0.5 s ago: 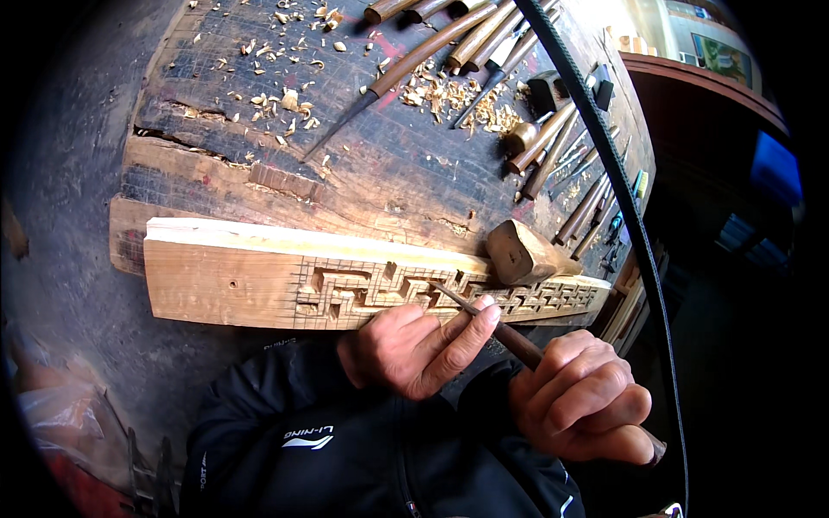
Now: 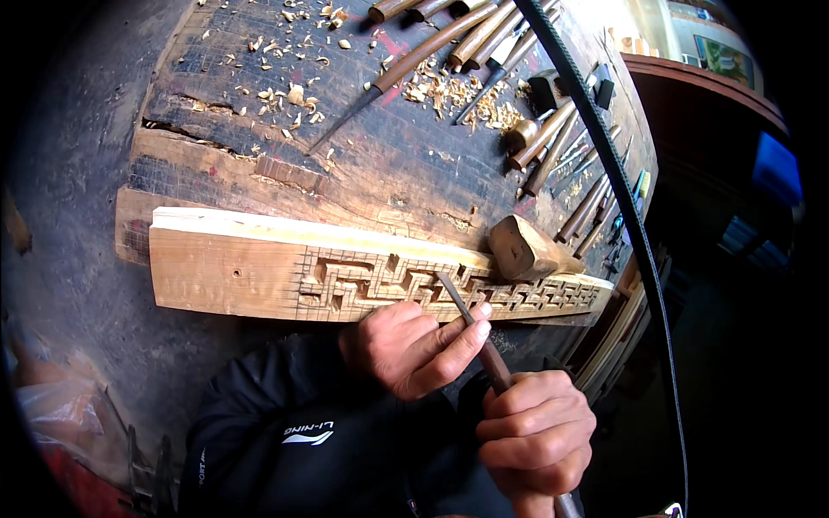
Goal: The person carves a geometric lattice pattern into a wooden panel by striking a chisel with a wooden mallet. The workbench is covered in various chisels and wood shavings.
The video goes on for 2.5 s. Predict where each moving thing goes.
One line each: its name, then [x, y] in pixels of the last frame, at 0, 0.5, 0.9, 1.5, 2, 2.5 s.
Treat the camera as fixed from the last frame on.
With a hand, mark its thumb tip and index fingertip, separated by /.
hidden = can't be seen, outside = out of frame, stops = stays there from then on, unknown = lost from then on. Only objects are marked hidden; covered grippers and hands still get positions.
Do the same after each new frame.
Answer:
flat chisel with dark wooden handle: [494, 364] [498, 397] [504, 383] [505, 379] [503, 374] [508, 359]
left hand: [462, 335]/[482, 316] [458, 346]/[480, 332] [454, 338]/[481, 321] [452, 331]/[475, 314] [454, 327]/[472, 315] [455, 321]/[473, 304]
right hand: [532, 497]/[524, 456] outside/[541, 487] [582, 505]/[538, 468] [578, 494]/[544, 467] [564, 497]/[541, 465] [599, 469]/[561, 444]

